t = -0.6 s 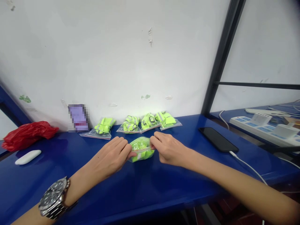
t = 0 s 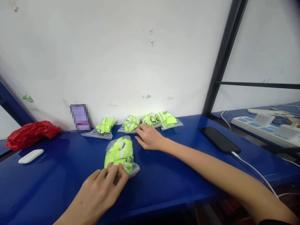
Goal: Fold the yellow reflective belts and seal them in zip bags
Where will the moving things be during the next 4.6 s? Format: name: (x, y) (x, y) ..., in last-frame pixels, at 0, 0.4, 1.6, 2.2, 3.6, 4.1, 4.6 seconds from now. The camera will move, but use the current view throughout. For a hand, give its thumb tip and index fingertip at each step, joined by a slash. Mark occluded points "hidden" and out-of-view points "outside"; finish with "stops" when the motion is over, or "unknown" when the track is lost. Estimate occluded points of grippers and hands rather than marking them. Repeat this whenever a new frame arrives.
zip bag packed with a yellow reflective belt: (120, 156) (117, 139) (120, 125) stops
clear zip bag: (130, 125) (135, 117) (138, 130) (137, 130) (138, 135) (139, 135) (132, 135)
yellow reflective belt with black buckle: (131, 124) (135, 117) (138, 130) (137, 130) (138, 133) (139, 133) (132, 134)
left hand: (107, 175)/(122, 168) (109, 151)/(117, 149) (140, 147)/(140, 151) (137, 147)/(138, 152) (131, 147)/(127, 155) (135, 145)/(132, 141) (118, 135)/(119, 135)
right hand: (136, 139)/(136, 135) (137, 123)/(137, 122) (143, 148)/(143, 153) (141, 148)/(143, 151) (149, 139)/(152, 142) (147, 142)/(143, 126) (152, 127)/(149, 123)

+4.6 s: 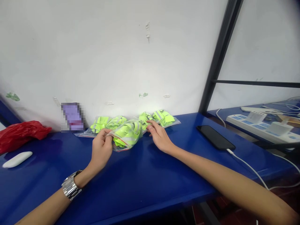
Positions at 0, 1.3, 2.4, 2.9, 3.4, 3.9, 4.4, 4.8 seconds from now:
clear zip bag: (127, 134) (146, 145) (157, 123) (122, 112) (110, 119) stops
yellow reflective belt with black buckle: (127, 134) (147, 145) (131, 146) (130, 149) (128, 148) (124, 149) (129, 143) (124, 143)
left hand: (113, 135)/(113, 135) (138, 152)/(142, 152) (120, 139)/(112, 148) (119, 143)/(111, 152) (118, 141)/(113, 146) (110, 155)/(109, 151) (118, 148)/(120, 138) (102, 136)/(99, 128)
right hand: (148, 126)/(145, 122) (161, 118)/(162, 131) (172, 102)/(170, 108) (136, 100)/(137, 104) (120, 127)/(123, 126) (133, 156)/(132, 135) (136, 160)/(139, 144) (141, 135)/(141, 130)

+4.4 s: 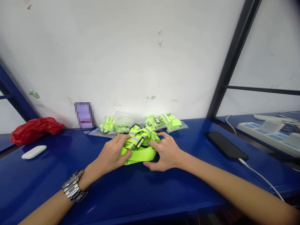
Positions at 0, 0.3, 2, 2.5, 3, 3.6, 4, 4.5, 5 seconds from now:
yellow reflective belt with black buckle: (140, 144) (136, 143) (150, 119) (168, 77) (144, 133) (147, 128) (146, 136) (144, 132) (143, 133)
left hand: (129, 148)/(132, 138) (116, 136)/(114, 127) (111, 144)/(119, 135) (137, 114)/(132, 101) (135, 117)/(138, 115) (152, 145)/(150, 135) (147, 162)/(146, 145) (142, 156)/(147, 141) (145, 156)/(146, 143)
right hand: (146, 161)/(149, 146) (152, 137)/(152, 132) (177, 87)/(174, 94) (184, 60)/(195, 81) (144, 166)/(143, 148) (143, 165)/(141, 147) (149, 165)/(146, 145) (150, 151)/(151, 148) (150, 153)/(147, 146)

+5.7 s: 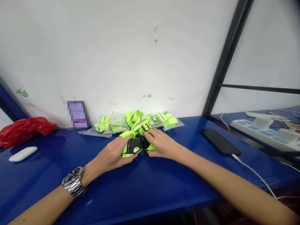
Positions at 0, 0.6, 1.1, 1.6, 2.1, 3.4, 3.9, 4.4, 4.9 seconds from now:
left hand: (134, 154)/(133, 138) (130, 150)/(128, 134) (131, 152)/(130, 134) (131, 153)/(131, 134) (131, 153)/(132, 135) (143, 152)/(145, 146) (131, 131)/(127, 124) (129, 131)/(128, 127) (136, 147)/(135, 151)
right hand: (149, 151)/(144, 137) (153, 144)/(148, 129) (152, 147)/(147, 132) (153, 149)/(148, 132) (152, 148)/(148, 133) (147, 151)/(148, 142) (144, 148)/(141, 133) (136, 144)/(131, 137) (148, 140)/(147, 134)

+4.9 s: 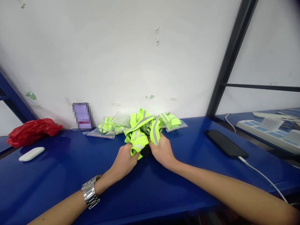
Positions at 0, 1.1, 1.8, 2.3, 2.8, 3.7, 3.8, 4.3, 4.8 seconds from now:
left hand: (139, 148)/(138, 152) (147, 147)/(143, 149) (133, 156)/(141, 152) (143, 162)/(144, 150) unknown
right hand: (151, 142)/(150, 135) (141, 173)/(144, 156) (142, 163)/(137, 147) (144, 156)/(143, 156) (143, 160)/(140, 156) (146, 151)/(148, 155) (145, 152)/(146, 152) (143, 157)/(145, 147) (145, 156)/(147, 147)

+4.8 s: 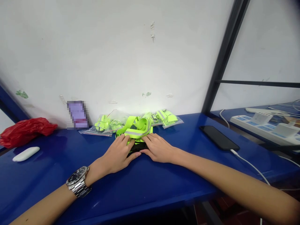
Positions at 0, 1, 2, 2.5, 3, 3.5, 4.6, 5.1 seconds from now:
yellow reflective belt with black buckle: (136, 132) (133, 139) (131, 139) (135, 137) (136, 140) (134, 140) (134, 141) (131, 141)
left hand: (139, 152)/(137, 143) (131, 146)/(135, 144) (126, 151)/(121, 148) (131, 149)/(134, 148) (135, 142)/(136, 142) (129, 146)/(130, 147) (133, 148)/(133, 149) (132, 143)/(128, 142)
right hand: (141, 151)/(143, 143) (142, 141)/(145, 140) (145, 146)/(149, 145) (144, 147)/(149, 146) (141, 147)/(146, 147) (142, 144)/(143, 145) (141, 142)/(143, 145) (137, 147)/(142, 146)

